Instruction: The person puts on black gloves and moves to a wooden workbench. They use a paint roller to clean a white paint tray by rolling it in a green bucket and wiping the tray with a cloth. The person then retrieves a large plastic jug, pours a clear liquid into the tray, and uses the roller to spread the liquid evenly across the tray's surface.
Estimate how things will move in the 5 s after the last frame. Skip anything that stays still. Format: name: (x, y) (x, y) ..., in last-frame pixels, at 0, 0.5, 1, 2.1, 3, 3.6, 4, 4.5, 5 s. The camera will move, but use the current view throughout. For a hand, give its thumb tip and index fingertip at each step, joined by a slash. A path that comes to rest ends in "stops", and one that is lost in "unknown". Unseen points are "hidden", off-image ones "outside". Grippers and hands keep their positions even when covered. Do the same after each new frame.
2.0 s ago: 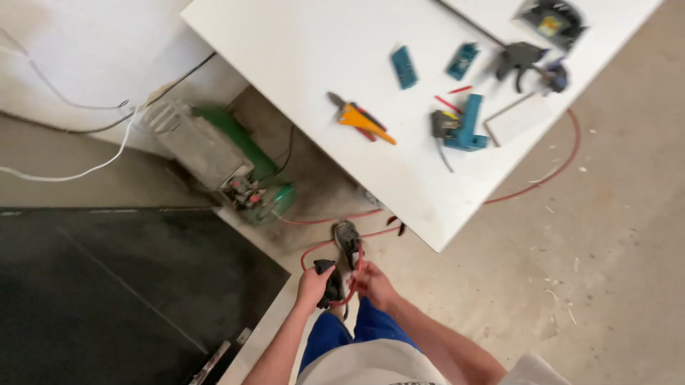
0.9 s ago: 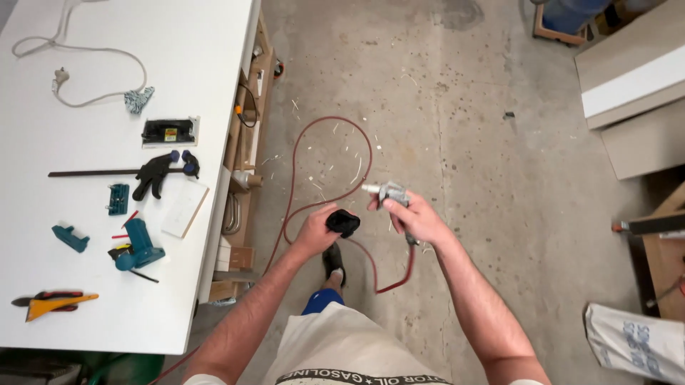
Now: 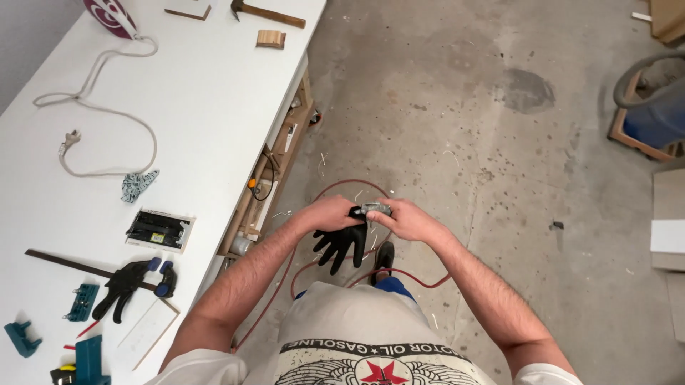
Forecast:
metal air blow gun with red hose: (377, 210) (411, 133) (330, 32) (320, 2) (313, 4) (214, 50) (217, 63) (225, 63) (225, 63)
black rubber glove: (342, 242) (236, 132) (210, 131) stops
black rubber glove: hidden hidden (288, 54) (296, 30) (284, 54) (237, 108) (218, 108) (223, 53) (264, 18)
left hand: (365, 220)/(352, 224) (222, 97)/(208, 126) (288, 39)/(291, 30) (304, 24)/(310, 24) (290, 26)/(290, 36) (230, 99)/(238, 101) (209, 92)/(214, 101) (209, 29)/(204, 17) (268, 15)/(271, 24)
right hand: (367, 216)/(375, 216) (405, 129)/(408, 151) (307, 41)/(313, 39) outside/(314, 3) (303, 1)/(312, 15) (201, 47)/(213, 62) (206, 66)/(225, 62) (229, 55)/(213, 41) (272, 21)/(274, 18)

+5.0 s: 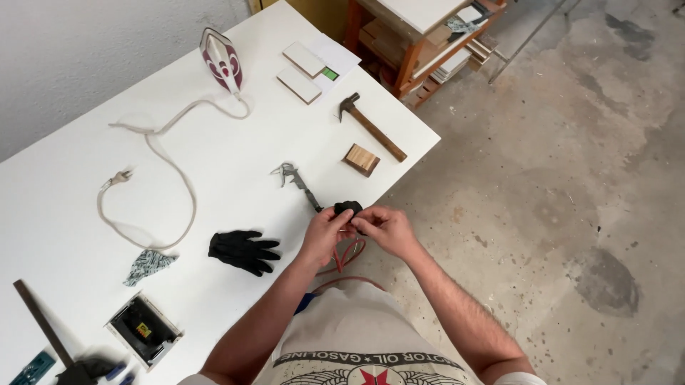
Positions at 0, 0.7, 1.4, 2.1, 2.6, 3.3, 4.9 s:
black rubber glove: (242, 250) (242, 250) (242, 250) (242, 250) (251, 251) (320, 232) (330, 219)
black rubber glove: (347, 212) (359, 210) (388, 201) hidden hidden hidden hidden
left hand: (353, 209)/(352, 215) (384, 230)/(364, 237) (395, 251)/(382, 253) (396, 266)/(382, 272) (246, 235)/(241, 231) (322, 244)/(313, 234) (324, 221)/(325, 219)
right hand: (353, 224)/(357, 219) (374, 228)/(368, 232) (399, 186)/(384, 174) (420, 168)/(370, 148) (366, 242)/(358, 236) (323, 227)/(315, 227) (323, 260)/(319, 262)

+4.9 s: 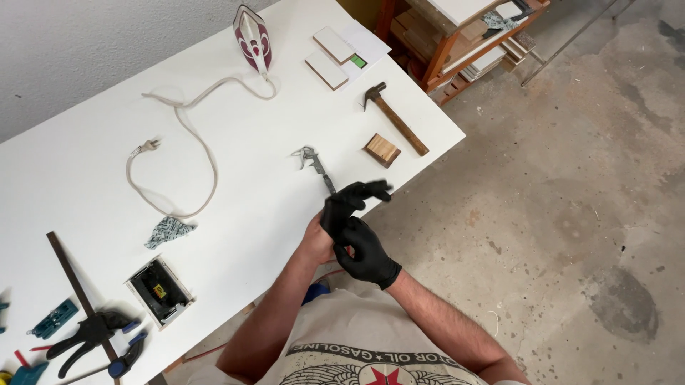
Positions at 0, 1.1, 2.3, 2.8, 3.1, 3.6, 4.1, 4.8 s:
green and white patterned cloth: (169, 230) (169, 230) (169, 230) (169, 230) (169, 230) (169, 230) (169, 230) (320, 169)
left hand: (342, 206)/(343, 204) (378, 199)/(356, 161) (370, 237)/(377, 205) (346, 206)/(330, 206) (396, 209)/(381, 209) (438, 221)/(438, 221) (231, 241)/(229, 241) (313, 178)/(300, 166)
right hand: (337, 242)/(334, 244) (311, 275)/(314, 267) (353, 218)/(361, 194) (401, 230)/(415, 223) (452, 234)/(448, 245) (526, 242)/(513, 240) (452, 206)/(441, 211) (433, 175)/(418, 176)

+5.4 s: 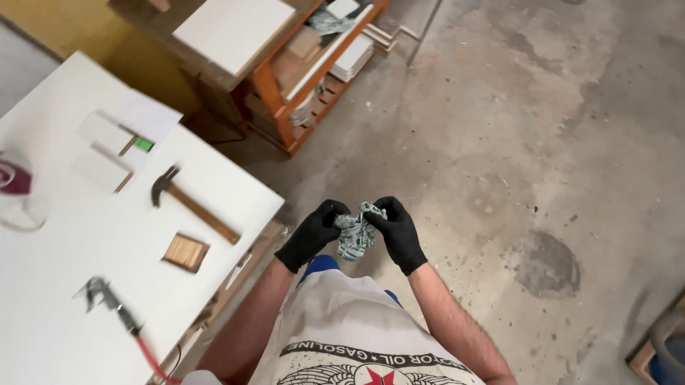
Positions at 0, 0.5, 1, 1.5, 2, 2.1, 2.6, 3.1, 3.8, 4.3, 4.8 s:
green and white patterned cloth: (356, 231) (447, 108) outside outside outside outside outside outside outside outside outside
left hand: (342, 229)/(347, 211) (446, 105)/(439, 102) outside outside outside outside outside outside outside outside outside
right hand: (363, 215)/(372, 209) (454, 109)/(451, 113) (520, 4)/(519, 5) outside outside outside outside outside outside outside outside

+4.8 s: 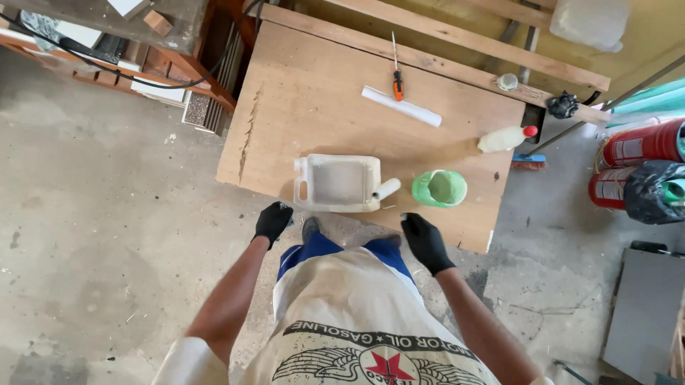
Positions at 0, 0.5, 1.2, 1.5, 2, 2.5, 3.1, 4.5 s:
green and white patterned cloth: (287, 216) (298, 207) (305, 211) (307, 210) (312, 210) (312, 209) (308, 208) (314, 203)
small white paint roller: (387, 194) (340, 198) (338, 181) (338, 183) (338, 188) (336, 192) (334, 190) (332, 173)
white plastic cut-jug paint tray: (338, 183) (338, 183) (341, 182) (340, 180) (339, 177) (338, 173) (336, 169) (342, 166)
left hand: (297, 213)/(289, 212) (298, 184)/(296, 190) (305, 195)/(302, 191) (305, 188)/(301, 192) (317, 188)/(308, 193) (318, 185)/(306, 185) (317, 182)/(306, 178) (324, 179)/(312, 170)
right hand: (404, 223)/(404, 212) (343, 218)/(344, 203) (340, 198)/(341, 188) (340, 201)/(341, 191) (344, 204)/(343, 196) (344, 203)/(343, 197) (346, 202)/(343, 197) (341, 183)/(337, 178)

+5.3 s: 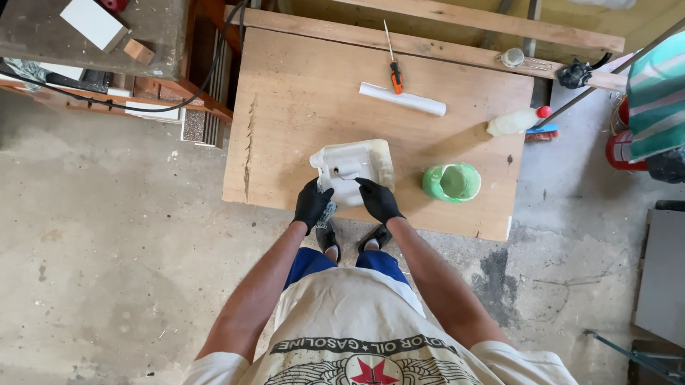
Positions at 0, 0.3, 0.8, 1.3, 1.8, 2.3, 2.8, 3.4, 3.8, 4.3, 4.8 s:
green and white patterned cloth: (326, 213) (329, 212) (329, 212) (329, 211) (330, 212) (329, 210) (330, 211) (331, 211) (329, 205) (395, 209) (392, 200)
small white paint roller: (347, 171) (346, 182) (347, 191) (351, 198) (352, 183) (350, 183) (350, 180) (346, 188) (386, 185) (453, 242) (474, 258)
white plastic cut-jug paint tray: (353, 171) (355, 169) (358, 169) (357, 170) (354, 170) (355, 168) (354, 169) (354, 166) (361, 158) (446, 167) (481, 200)
left hand: (335, 187)/(320, 177) (339, 188)/(325, 178) (338, 188)/(324, 176) (338, 187)/(325, 181) (338, 186)/(325, 184) (337, 185)/(324, 183) (336, 185)/(324, 189) (338, 188)/(324, 189) (337, 178)/(324, 174) (412, 187)/(394, 167) (422, 217)/(428, 213)
right hand: (360, 187)/(357, 180) (358, 192)/(352, 186) (358, 196)/(354, 191) (365, 194)/(362, 190) (367, 187)/(363, 183) (365, 187)/(362, 183) (361, 186)/(359, 183) (361, 193)/(358, 189) (398, 212)/(397, 201) (451, 273)/(448, 267) (475, 289)/(472, 282)

